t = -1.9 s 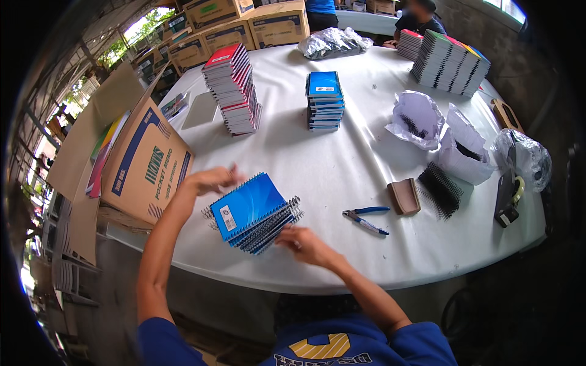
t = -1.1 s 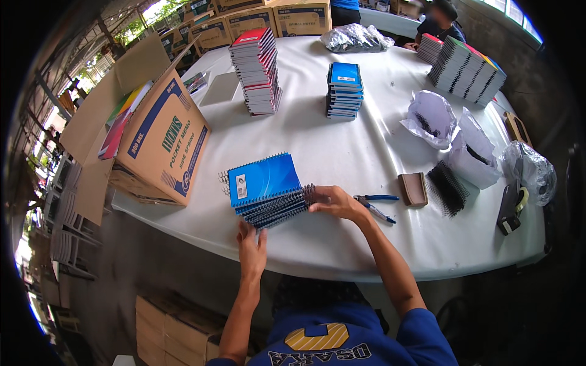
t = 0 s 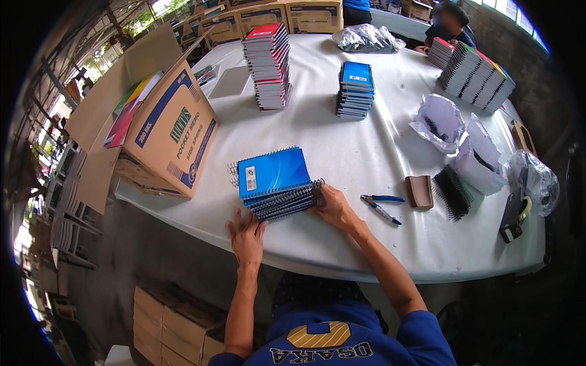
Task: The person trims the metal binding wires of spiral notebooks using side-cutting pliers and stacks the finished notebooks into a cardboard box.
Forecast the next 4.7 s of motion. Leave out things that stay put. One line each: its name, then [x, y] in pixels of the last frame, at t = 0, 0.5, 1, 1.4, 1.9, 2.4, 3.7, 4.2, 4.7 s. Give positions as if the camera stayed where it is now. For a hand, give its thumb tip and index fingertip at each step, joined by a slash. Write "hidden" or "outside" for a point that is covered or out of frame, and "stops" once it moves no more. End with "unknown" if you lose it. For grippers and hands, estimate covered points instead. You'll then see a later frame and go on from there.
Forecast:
blue-handled side-cutting pliers: [381, 206] [381, 206] [381, 206] [381, 206] [378, 205] [358, 217] [306, 210] [307, 208] [306, 215]
left hand: [264, 222]/[255, 213] [257, 226]/[249, 215] [287, 137]/[267, 160] [284, 126]/[268, 152] [317, 189]/[320, 158] [307, 199]/[299, 178] [304, 173]/[345, 162] [306, 178]/[344, 167] [304, 179]/[344, 167]
right hand: [309, 210]/[310, 191] [313, 207]/[313, 191] [266, 207]/[271, 203] [274, 209]/[284, 210] [378, 212]/[385, 199] [354, 237]/[359, 218] [320, 186]/[286, 215] [317, 188]/[292, 216] [321, 192]/[286, 219]

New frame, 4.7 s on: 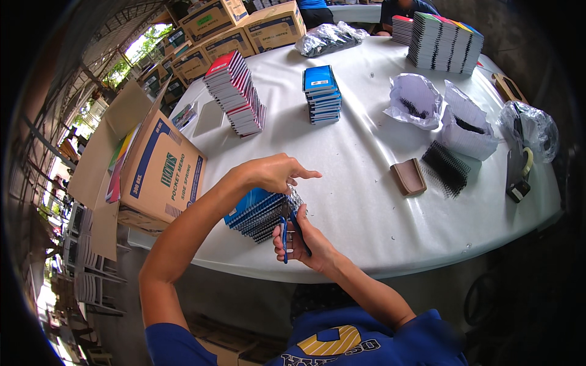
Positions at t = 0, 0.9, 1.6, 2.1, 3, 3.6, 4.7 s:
stack of blue spiral notebooks: [257, 210] [260, 209] [259, 208] [261, 207] [262, 206] [259, 205] [256, 198]
blue-handled side-cutting pliers: [289, 229] [294, 226] [291, 237] [294, 236] [295, 237] [297, 233] [301, 234]
left hand: [287, 194]/[323, 173] [290, 198]/[321, 185] [291, 201]/[311, 190] [292, 202]/[313, 191] [292, 200]/[307, 196] [292, 205]/[305, 201] [295, 208]/[298, 206]
right hand: [304, 203]/[277, 235] [307, 207]/[289, 236] [307, 213]/[280, 242] [306, 213]/[282, 242] [307, 214]/[281, 243] [311, 211]/[289, 239] [312, 213]/[291, 241]

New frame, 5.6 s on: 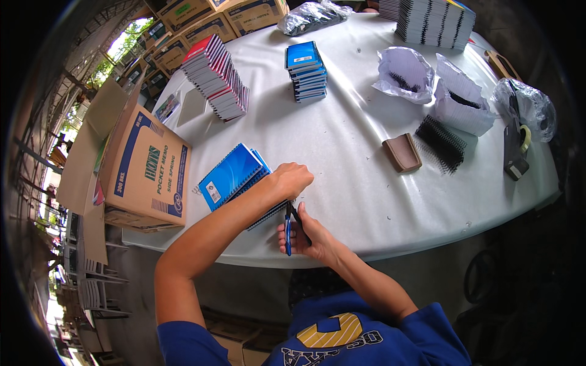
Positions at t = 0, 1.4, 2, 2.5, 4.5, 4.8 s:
stack of blue spiral notebooks: [240, 183] [242, 186] [242, 186] [242, 186] [253, 172] [238, 179]
blue-handled side-cutting pliers: [292, 225] [359, 192] [376, 185] [376, 185] [347, 185] [332, 176]
left hand: [289, 190]/[293, 187] [309, 202]/[324, 179] [311, 228]/[307, 204] [300, 238]/[301, 220] [246, 210]/[231, 194] [238, 191]/[222, 174]
right hand: [302, 202]/[282, 229] [346, 200]/[363, 202] [276, 170]/[265, 169] [310, 223]/[307, 213] [361, 203]/[351, 175] [345, 183]/[332, 165]

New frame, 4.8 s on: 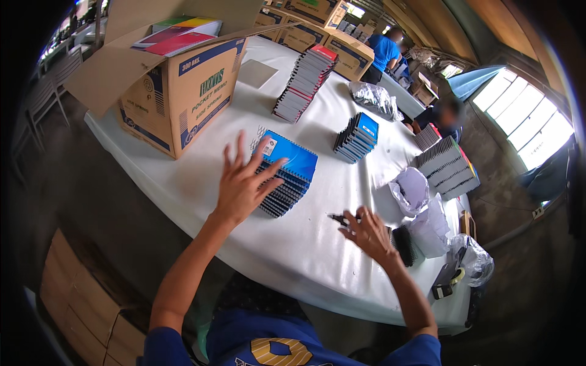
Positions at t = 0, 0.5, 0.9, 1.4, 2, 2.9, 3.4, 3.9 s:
blue-handled side-cutting pliers: [346, 221] [323, 183] [320, 183] [316, 188] [311, 193] [314, 190] [311, 191] [308, 199]
left hand: [276, 178]/[277, 155] [301, 183]/[299, 168] [298, 185]/[298, 166] [296, 188]/[299, 165] [290, 195]/[301, 165] [286, 195]/[302, 160] [285, 197]/[304, 158] [287, 198]/[307, 156]
right hand: [343, 231]/[346, 214] [338, 182]/[326, 171] [329, 189]/[331, 177] [337, 198]/[335, 189] [333, 199]/[329, 193] [324, 198]/[317, 194] [317, 202]/[312, 198] [322, 207]/[318, 196]

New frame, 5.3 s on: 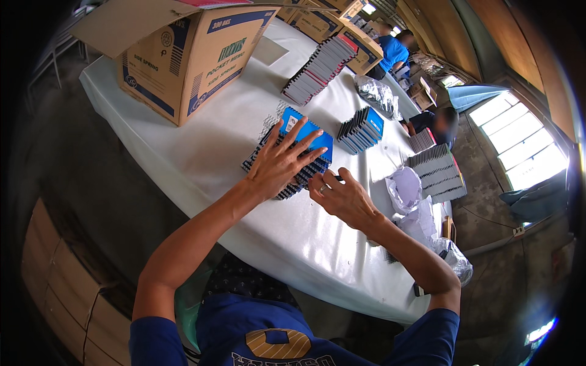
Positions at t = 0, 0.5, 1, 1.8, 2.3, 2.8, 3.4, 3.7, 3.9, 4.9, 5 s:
blue-handled side-cutting pliers: [330, 181] [319, 185] [309, 188] [307, 192] hidden hidden hidden hidden hidden [313, 205] [314, 197]
right hand: [327, 196]/[322, 188] [324, 199]/[322, 190] [324, 200]/[321, 191] [315, 210]/[319, 195] [318, 200]/[310, 194] [311, 204]/[313, 194] [313, 205]/[310, 200] [309, 203]/[302, 199] [305, 206]/[304, 203] [298, 217]/[296, 208] [301, 213]/[301, 202]

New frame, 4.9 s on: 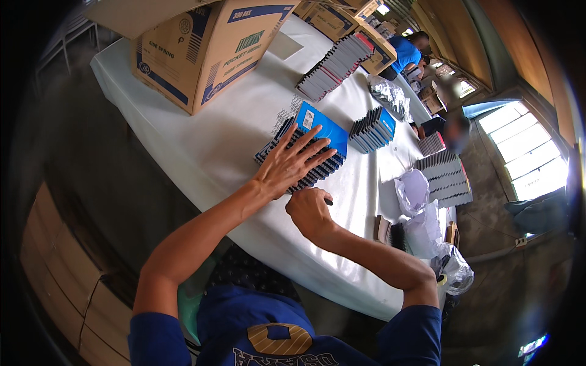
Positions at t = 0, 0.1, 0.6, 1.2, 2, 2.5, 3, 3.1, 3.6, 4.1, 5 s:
stack of blue spiral notebooks: [309, 146] [308, 146] [309, 144] [311, 169] [311, 160] [308, 168] [305, 174] [305, 172] [327, 176] [329, 177] [321, 176]
blue-handled side-cutting pliers: [322, 200] [324, 192] [337, 230] [337, 230] [337, 230] [334, 226] [328, 227] [329, 226] [326, 203] [328, 196] [322, 204]
left hand: [302, 177]/[337, 152] [297, 182]/[336, 151] [300, 179]/[287, 141] [284, 139]/[284, 146] [313, 133]/[298, 156] [353, 159]/[346, 133] [313, 186]/[320, 165] [312, 188]/[318, 165] [335, 180]/[346, 176] [333, 177]/[354, 178] [328, 175]/[347, 179]
right hand: [307, 212]/[305, 203] [310, 208]/[310, 197] [353, 145]/[329, 152] [316, 187]/[305, 177] [271, 181]/[287, 157] [329, 228]/[344, 218] [319, 238]/[335, 221] [321, 234]/[333, 219] [340, 195]/[309, 202] [331, 191]/[324, 205] [335, 195]/[310, 201]

